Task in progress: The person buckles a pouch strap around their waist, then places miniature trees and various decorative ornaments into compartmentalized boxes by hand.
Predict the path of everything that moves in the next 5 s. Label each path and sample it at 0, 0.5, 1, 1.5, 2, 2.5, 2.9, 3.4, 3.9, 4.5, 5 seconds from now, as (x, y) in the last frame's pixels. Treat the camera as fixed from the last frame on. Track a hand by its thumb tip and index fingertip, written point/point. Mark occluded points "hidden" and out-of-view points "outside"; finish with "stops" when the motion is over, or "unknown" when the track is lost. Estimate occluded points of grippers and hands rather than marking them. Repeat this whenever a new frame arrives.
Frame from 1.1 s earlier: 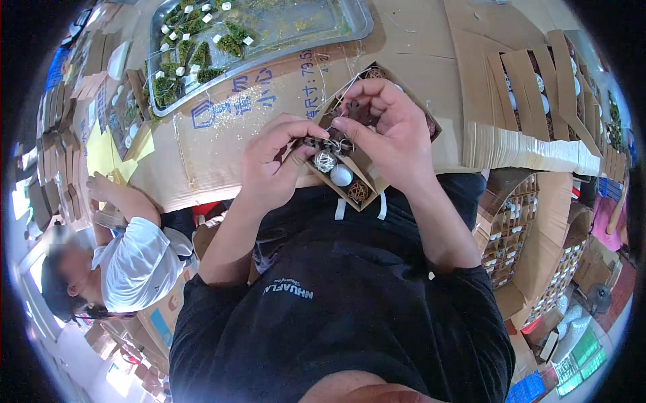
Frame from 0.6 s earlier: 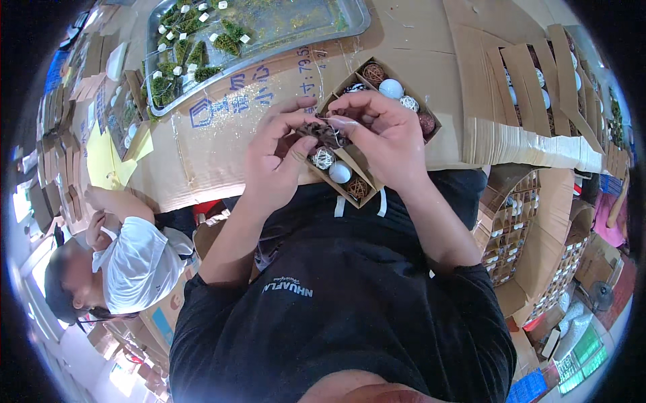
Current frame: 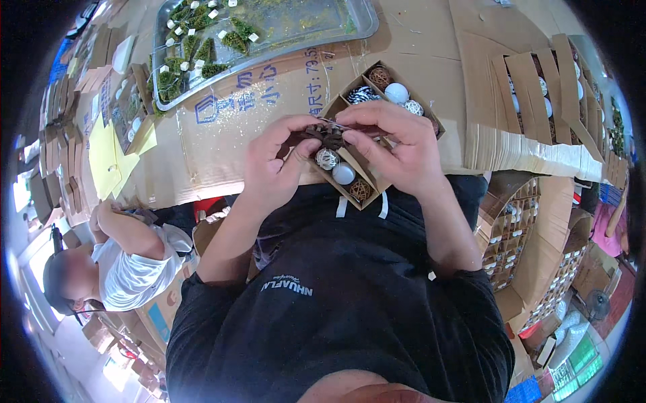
bunch of dark brown snowflake ornaments: (326, 135) (331, 146) (327, 142) (327, 145) (327, 145) (326, 122) (338, 124) (339, 119) (330, 132) (336, 131) (341, 124)
left hand: (315, 143)/(317, 123) (317, 150)/(318, 130) (312, 149)/(313, 129) (316, 150)/(319, 131) (320, 155)/(316, 126) (324, 131)/(313, 100) (335, 134)/(333, 113) (335, 135)/(321, 98) (324, 146)/(324, 119) (327, 139)/(325, 116) (276, 137)/(275, 126)
right hand: (348, 135)/(349, 121) (358, 151)/(354, 136) (361, 143)/(361, 130) (367, 138)/(371, 128) (368, 137)/(368, 128) (348, 139)/(346, 133) (348, 133)/(353, 116) (350, 125)/(353, 109) (341, 128)/(344, 117) (350, 123)/(351, 120) (349, 110)/(360, 108)

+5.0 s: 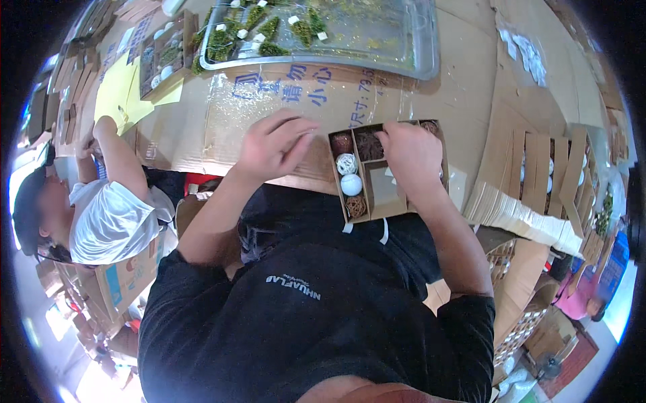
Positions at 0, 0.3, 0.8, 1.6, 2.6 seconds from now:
miniature green tree with white base: (317, 24) (317, 24) outside hidden (423, 108)
miniature green tree with white base: (302, 31) (302, 31) (302, 31) (302, 31) (396, 98)
left hand: (310, 138)/(314, 128) (279, 149)/(280, 140) (284, 146)/(284, 140) (283, 146)/(283, 139) (410, 118)/(420, 84)
right hand: (381, 136)/(390, 137) (362, 85)/(371, 85) outside (312, 41)/(322, 42) (432, 48)/(423, 60)

